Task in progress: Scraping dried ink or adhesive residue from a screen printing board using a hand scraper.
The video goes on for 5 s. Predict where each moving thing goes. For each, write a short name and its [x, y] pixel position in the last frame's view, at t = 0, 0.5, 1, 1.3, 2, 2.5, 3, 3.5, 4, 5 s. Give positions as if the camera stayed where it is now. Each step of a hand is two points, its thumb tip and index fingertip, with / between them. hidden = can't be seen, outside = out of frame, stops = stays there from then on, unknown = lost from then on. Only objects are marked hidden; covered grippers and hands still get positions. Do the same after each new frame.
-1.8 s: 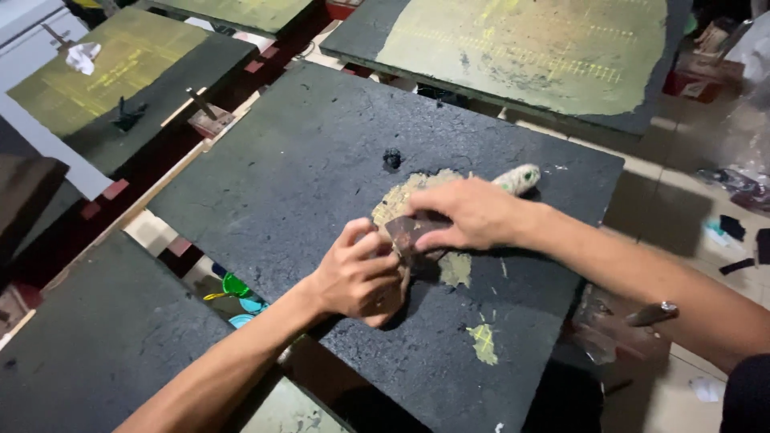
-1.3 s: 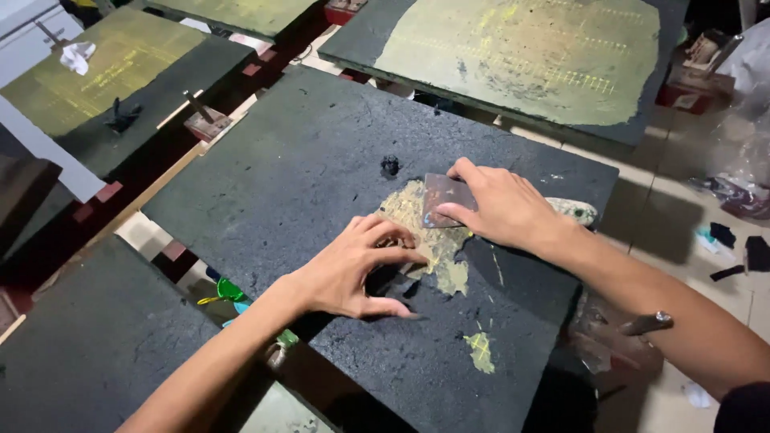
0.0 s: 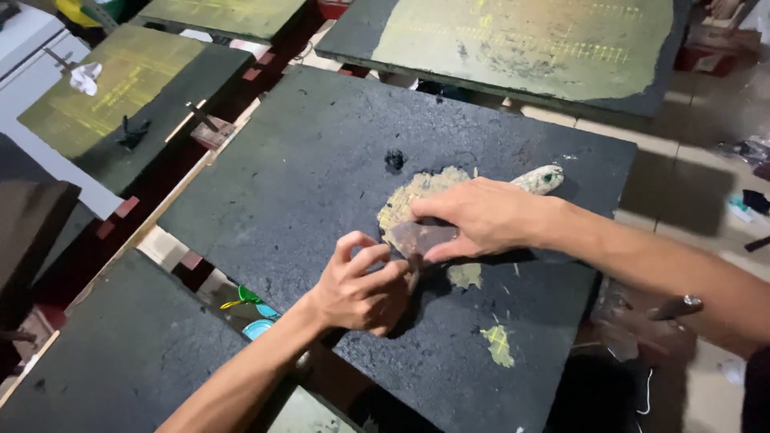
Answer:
metal hand scraper with white handle: [474, 209] [514, 199] [492, 204] [485, 208] [480, 212] [470, 210] [508, 198] [491, 209] [493, 204] [499, 205]
left hand: [410, 287]/[394, 294] [397, 266]/[409, 252] [400, 255]/[392, 249] [388, 251]/[378, 243] [396, 252]/[385, 248] [368, 237]/[368, 240] [414, 272]/[408, 263] [409, 266]/[396, 259] [401, 263]/[391, 258] [412, 285]/[409, 277]
right hand: [431, 258]/[417, 220] [445, 218]/[454, 180] [429, 232]/[433, 196] [418, 230]/[425, 197] [413, 234]/[422, 200] [414, 244]/[414, 211] [444, 217]/[447, 181] [425, 233]/[430, 198] [427, 235]/[432, 199] [437, 224]/[439, 188]

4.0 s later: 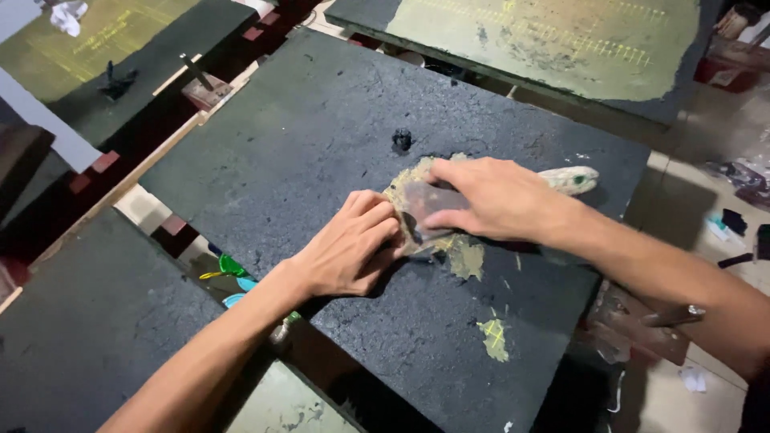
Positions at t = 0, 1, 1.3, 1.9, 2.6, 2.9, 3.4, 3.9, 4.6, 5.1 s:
metal hand scraper with white handle: [498, 196] [503, 198] [479, 201] [476, 197] [518, 189] [500, 198] [486, 205] [492, 212] [497, 204] [483, 214]
left hand: [401, 249]/[391, 244] [411, 272]/[407, 264] [416, 255]/[397, 255] [413, 252]/[394, 255] [386, 249]/[400, 224] [387, 242]/[376, 238] [381, 228]/[372, 229] [386, 231]/[377, 229] [393, 243]/[376, 239] [385, 230]/[366, 237]
right hand: [429, 223]/[436, 186] [440, 213]/[443, 176] [416, 229]/[422, 193] [426, 243]/[416, 207] [457, 192]/[461, 162] [438, 212]/[441, 175] [427, 248]/[417, 205] [425, 236]/[427, 202] [433, 220]/[430, 172] [417, 234]/[414, 202]

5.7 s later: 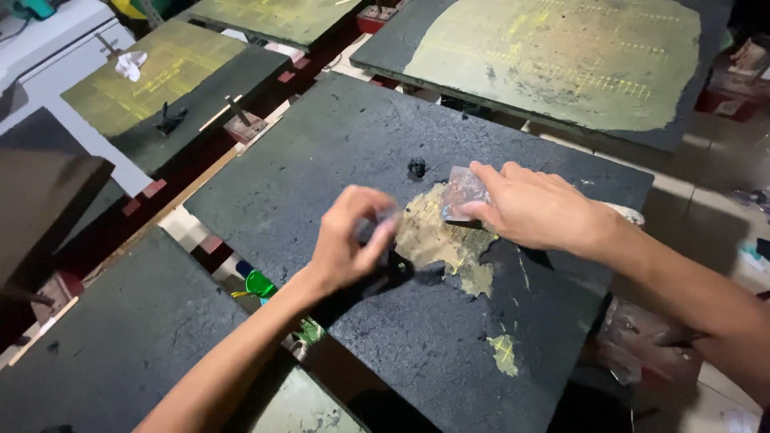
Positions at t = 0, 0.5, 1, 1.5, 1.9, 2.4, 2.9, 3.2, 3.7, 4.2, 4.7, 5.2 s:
metal hand scraper with white handle: [539, 207] [526, 213] [501, 218] [492, 224] [525, 207] [513, 229] [488, 234] [491, 232] [521, 208] [520, 203] [515, 207] [534, 213]
left hand: [395, 220]/[396, 209] [409, 235]/[381, 240] [382, 238]/[371, 248] [398, 220]/[373, 242] [415, 237]/[383, 247] [395, 227]/[379, 244] [393, 223]/[376, 246] [389, 219]/[373, 244] [390, 209]/[365, 241] [411, 216]/[373, 240] [381, 246]/[368, 257] [420, 223]/[380, 241]
right hand: [471, 205]/[476, 171] [469, 233]/[467, 174] [458, 248]/[445, 207] [451, 269]/[432, 243] [490, 215]/[480, 215] [457, 246]/[456, 212] [433, 236]/[435, 197] [431, 240]/[431, 202] [469, 225]/[466, 189] [499, 195]/[485, 172] [482, 199]/[479, 186] [473, 220]/[468, 200]

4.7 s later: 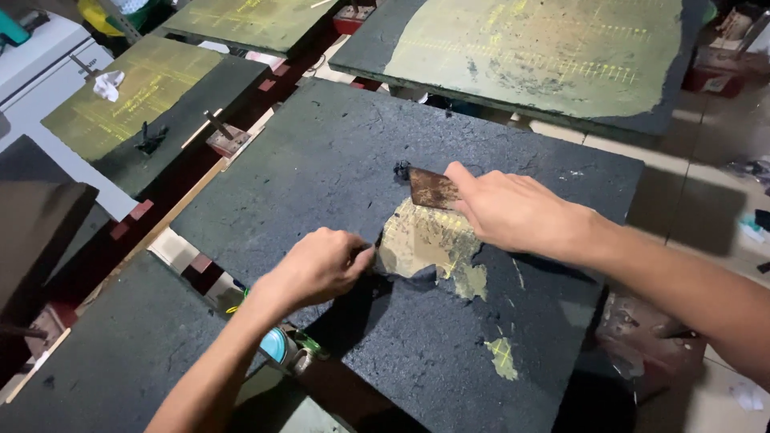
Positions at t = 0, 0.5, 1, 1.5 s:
metal hand scraper with white handle: [498, 208] [519, 212] [504, 230] [474, 245]
left hand: [368, 257]/[356, 269] [405, 231]/[368, 251] [383, 236]/[372, 248] [377, 229]/[363, 251]
right hand: [465, 203]/[461, 189] [457, 225]/[452, 203] [454, 240]/[445, 217] [416, 244]/[423, 222]

